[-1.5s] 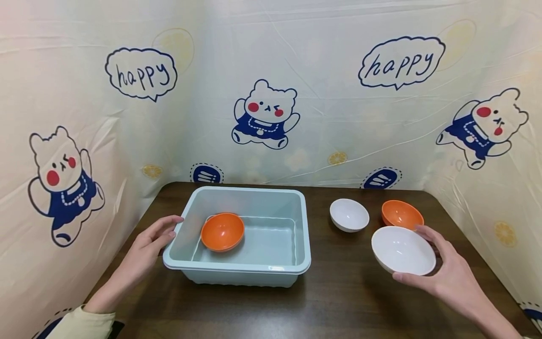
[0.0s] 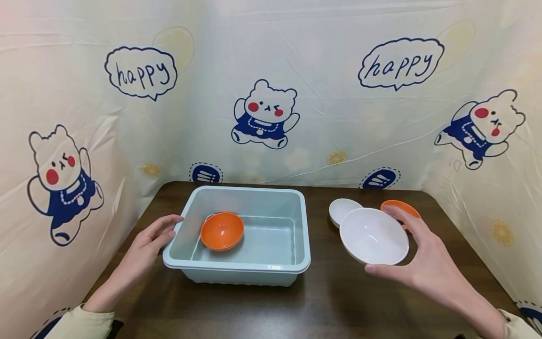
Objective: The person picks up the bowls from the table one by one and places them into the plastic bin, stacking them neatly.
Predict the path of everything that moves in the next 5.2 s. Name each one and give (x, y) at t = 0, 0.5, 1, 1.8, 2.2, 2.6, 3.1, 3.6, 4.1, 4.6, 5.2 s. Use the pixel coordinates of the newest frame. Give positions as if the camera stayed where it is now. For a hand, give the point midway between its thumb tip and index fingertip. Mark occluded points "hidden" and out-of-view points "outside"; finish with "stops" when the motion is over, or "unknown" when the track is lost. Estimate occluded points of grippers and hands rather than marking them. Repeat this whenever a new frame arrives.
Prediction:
white bowl: (374, 237) (357, 232) (348, 227) (327, 223) (320, 218) (308, 214) (290, 213) (273, 210) (256, 212) (242, 211) (228, 211)
right hand: (367, 237) (349, 232) (338, 226) (321, 222) (312, 218) (300, 214) (282, 212) (264, 209) (247, 210) (234, 209) (220, 208)

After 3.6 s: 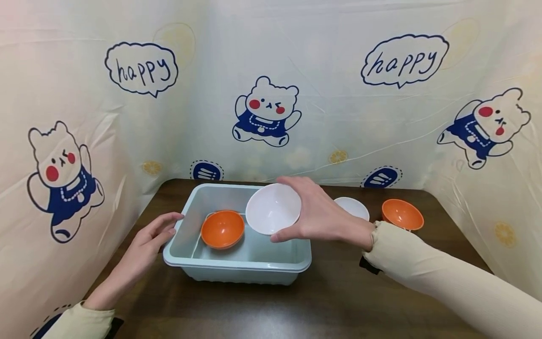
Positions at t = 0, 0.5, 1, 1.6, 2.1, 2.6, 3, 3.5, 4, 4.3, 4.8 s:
white bowl: (274, 209) (257, 210) (243, 209) (229, 209) (221, 210) (216, 212) (215, 216) (216, 220) (217, 224) stops
right hand: (265, 208) (248, 208) (235, 207) (221, 207) (213, 207) (208, 211) (206, 215) (209, 220) (210, 225) stops

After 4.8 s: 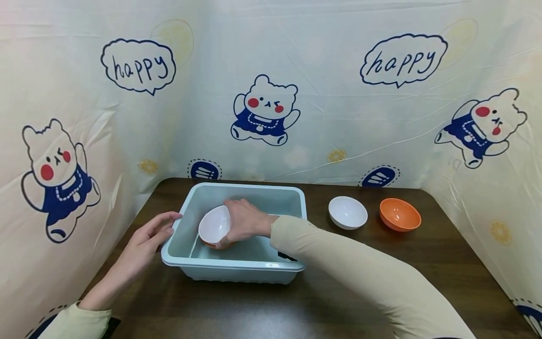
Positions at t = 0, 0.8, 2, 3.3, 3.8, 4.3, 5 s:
right hand: (211, 226) (209, 228) (208, 229) (212, 225) (209, 220) (217, 220) (258, 226)

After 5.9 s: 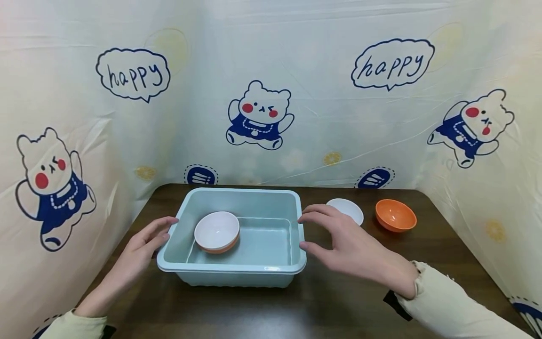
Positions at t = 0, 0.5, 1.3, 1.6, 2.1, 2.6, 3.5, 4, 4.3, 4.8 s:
right hand: (292, 236) (313, 238) (336, 221) (336, 217) stops

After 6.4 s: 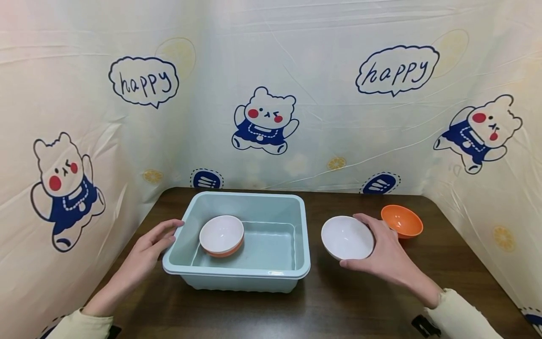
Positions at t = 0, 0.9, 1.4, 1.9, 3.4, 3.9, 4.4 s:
white bowl: (347, 238) (349, 245) (349, 246) (344, 243) (299, 232) (283, 221) (263, 213)
right hand: (340, 239) (341, 245) (341, 246) (334, 243) (291, 231) (275, 218) (256, 213)

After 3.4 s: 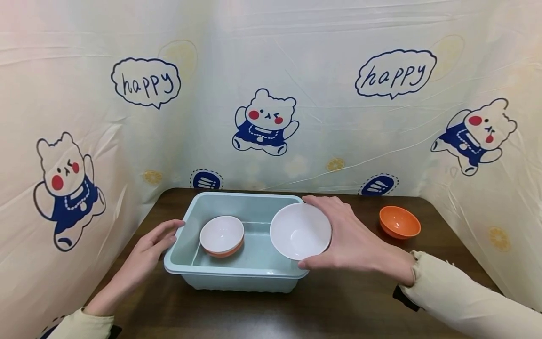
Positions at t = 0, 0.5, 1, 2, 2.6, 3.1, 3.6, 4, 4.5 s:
white bowl: (301, 232) (285, 220) (265, 213) (232, 213) (221, 213) (218, 215) (216, 220) (215, 223) (218, 226)
right hand: (292, 230) (276, 218) (258, 212) (225, 211) (214, 211) (211, 213) (210, 219) (210, 225) (212, 228)

